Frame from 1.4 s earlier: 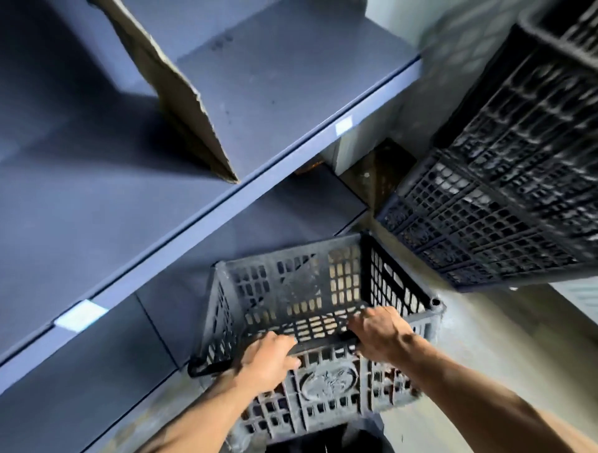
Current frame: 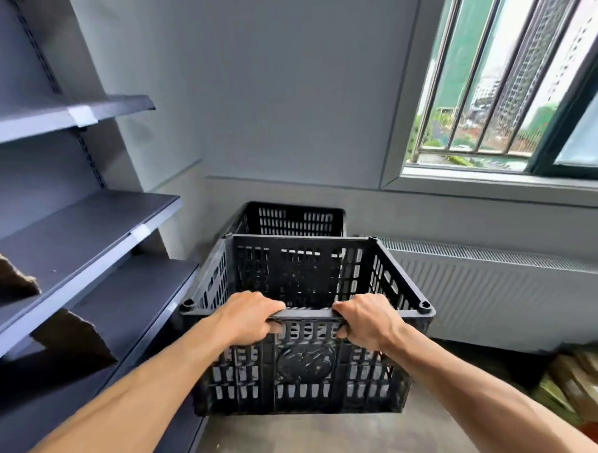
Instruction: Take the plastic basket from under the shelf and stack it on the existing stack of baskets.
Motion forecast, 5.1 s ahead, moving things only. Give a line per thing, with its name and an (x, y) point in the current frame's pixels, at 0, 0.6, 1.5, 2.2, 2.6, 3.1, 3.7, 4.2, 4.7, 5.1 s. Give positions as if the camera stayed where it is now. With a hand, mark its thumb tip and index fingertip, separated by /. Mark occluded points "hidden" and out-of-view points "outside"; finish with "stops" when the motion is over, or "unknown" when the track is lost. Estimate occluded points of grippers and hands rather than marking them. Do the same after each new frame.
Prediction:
black plastic basket: (305, 322) (283, 245) (268, 194) (284, 186) (285, 183) (277, 183) stops
left hand: (281, 325)/(275, 317) (257, 243)/(254, 233) (251, 196)/(251, 188) (268, 190)/(265, 185) (271, 188)/(265, 183) (264, 187)/(257, 183) (266, 190)/(263, 186) (270, 187)/(263, 184) (266, 189)/(260, 186) (265, 191)/(259, 189)
right hand: (336, 327)/(340, 313) (310, 248)/(318, 232) (288, 199)/(294, 190) (297, 190)/(301, 184) (299, 190)/(304, 185) (294, 192)/(297, 187) (295, 196)/(300, 191) (298, 190)/(301, 185) (294, 194)/(298, 187) (295, 195)/(299, 189)

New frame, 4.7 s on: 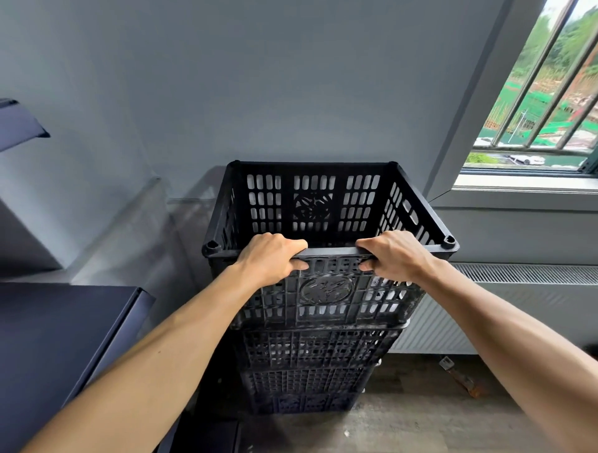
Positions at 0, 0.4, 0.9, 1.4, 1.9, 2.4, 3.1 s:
left hand: (310, 260)/(295, 252) (309, 265)/(293, 257) (311, 261)/(295, 255) (244, 228)/(239, 213) (224, 226)/(237, 212) (221, 226)/(237, 212) (229, 227)/(233, 212)
right hand: (358, 263)/(359, 248) (360, 266)/(363, 251) (355, 269)/(372, 257) (393, 229)/(394, 225) (419, 230)/(411, 215) (424, 232)/(413, 220) (420, 234)/(413, 222)

